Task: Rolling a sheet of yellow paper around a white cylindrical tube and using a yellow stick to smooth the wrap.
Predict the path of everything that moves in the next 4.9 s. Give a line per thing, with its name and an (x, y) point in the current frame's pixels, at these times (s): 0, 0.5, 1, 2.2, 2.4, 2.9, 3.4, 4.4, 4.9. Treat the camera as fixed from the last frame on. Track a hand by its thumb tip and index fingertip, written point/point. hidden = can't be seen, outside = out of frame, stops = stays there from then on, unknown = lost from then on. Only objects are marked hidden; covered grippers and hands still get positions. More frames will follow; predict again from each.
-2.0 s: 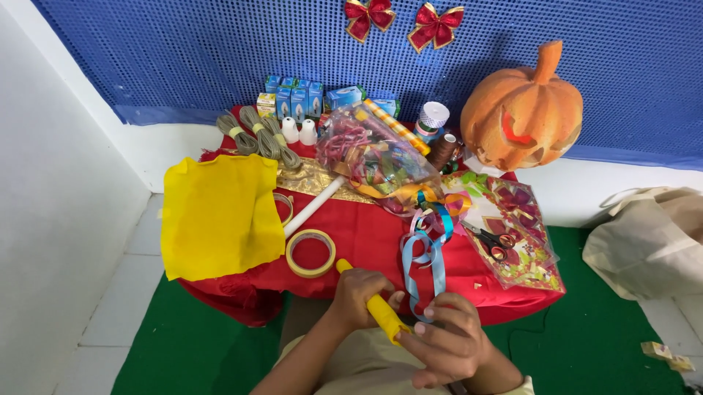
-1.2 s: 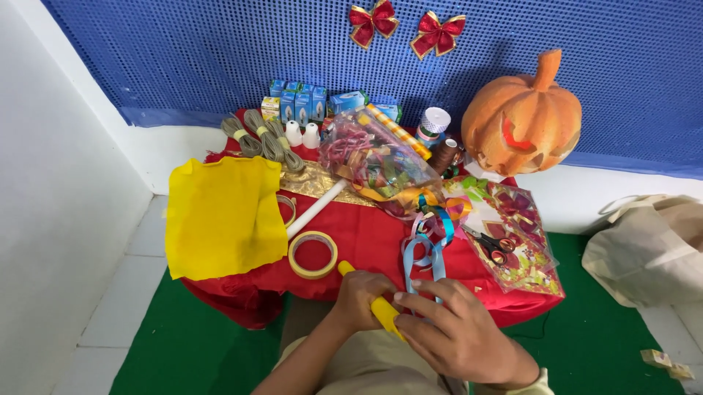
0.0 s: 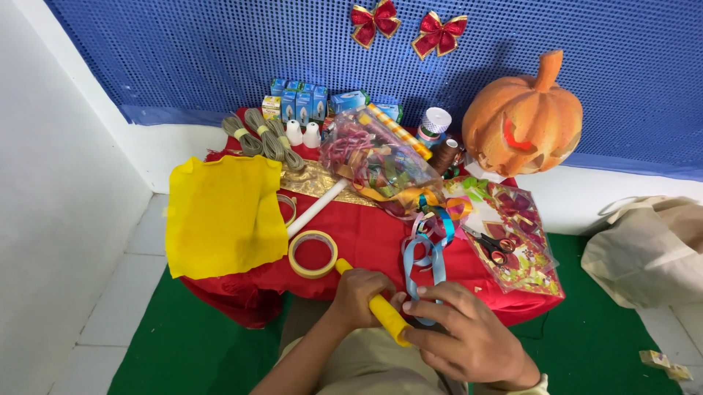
yellow wrapped tube: (373, 301) (374, 301) (374, 301) (378, 317) (381, 318) (367, 298) (369, 296) (370, 306) (366, 306)
left hand: (402, 297)/(389, 297) (400, 306)/(391, 295) (397, 307)/(389, 295) (408, 338)/(401, 300) (403, 335)/(395, 301) (377, 308)/(374, 287) (377, 302)/(374, 288) (372, 311)/(376, 302) (364, 312)/(372, 301)
right hand: (420, 341)/(406, 332) (420, 349)/(402, 331) (407, 346)/(400, 333) (408, 338)/(413, 326) (400, 340)/(401, 315) (406, 327)/(404, 318) (381, 312)/(375, 300) (381, 318)/(372, 304) (380, 322)/(369, 303)

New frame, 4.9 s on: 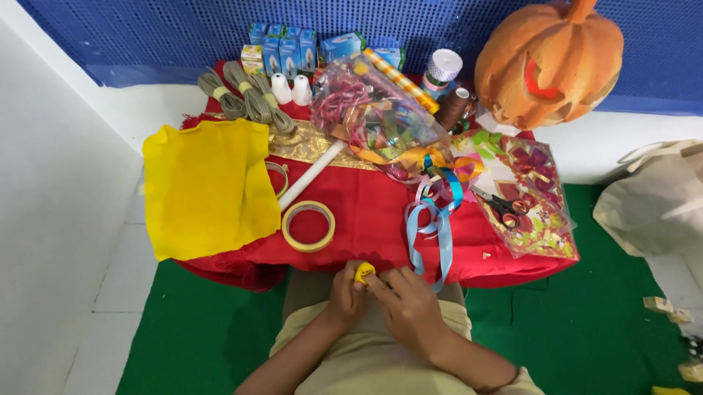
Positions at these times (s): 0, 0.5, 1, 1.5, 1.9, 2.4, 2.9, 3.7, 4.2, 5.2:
yellow wrapped tube: (362, 276) (363, 279) (365, 275) (367, 276) (367, 276) (372, 279) (372, 295) (372, 298) stops
left hand: (361, 281)/(369, 268) (361, 281)/(371, 274) (365, 278)/(374, 273) (365, 278)/(374, 273) (366, 277)/(374, 273) (376, 282)/(379, 278) (392, 296)/(391, 290) (393, 299)/(392, 292) (393, 299)/(389, 294) (393, 306)/(389, 302)
right hand: (378, 293)/(365, 275) (370, 290)/(371, 281) (370, 288)/(370, 273) (371, 286)/(372, 272) (372, 286)/(373, 273) (380, 291)/(380, 279) (405, 272)/(399, 271) (401, 292)/(389, 288) (398, 295)/(390, 288) (404, 301)/(378, 305)

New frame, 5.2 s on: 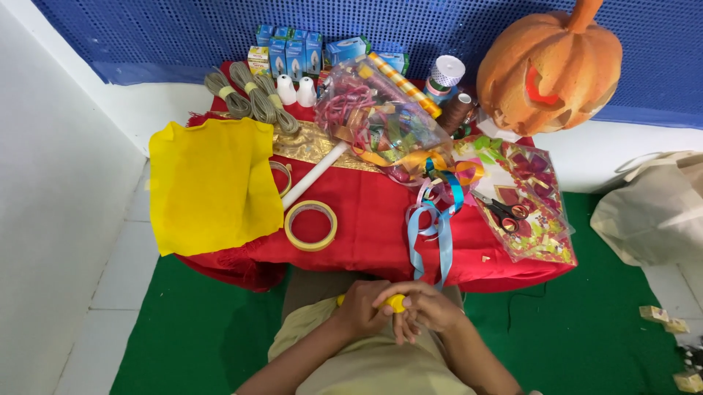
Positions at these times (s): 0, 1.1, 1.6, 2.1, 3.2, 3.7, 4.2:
yellow wrapped tube: (373, 302) (372, 299) (372, 300) (372, 298) (372, 295) (373, 295) (395, 277)
left hand: (395, 305)/(390, 303) (389, 298)/(397, 296) (397, 308)/(392, 301) (396, 298)/(396, 297) (397, 302)/(391, 298) (399, 305)/(394, 294) (399, 295)/(393, 272)
right hand: (406, 302)/(380, 305) (400, 297)/(375, 301) (404, 304)/(383, 310) (399, 298)/(380, 303) (400, 294)/(385, 302) (403, 296)/(389, 301) (440, 256)/(410, 260)

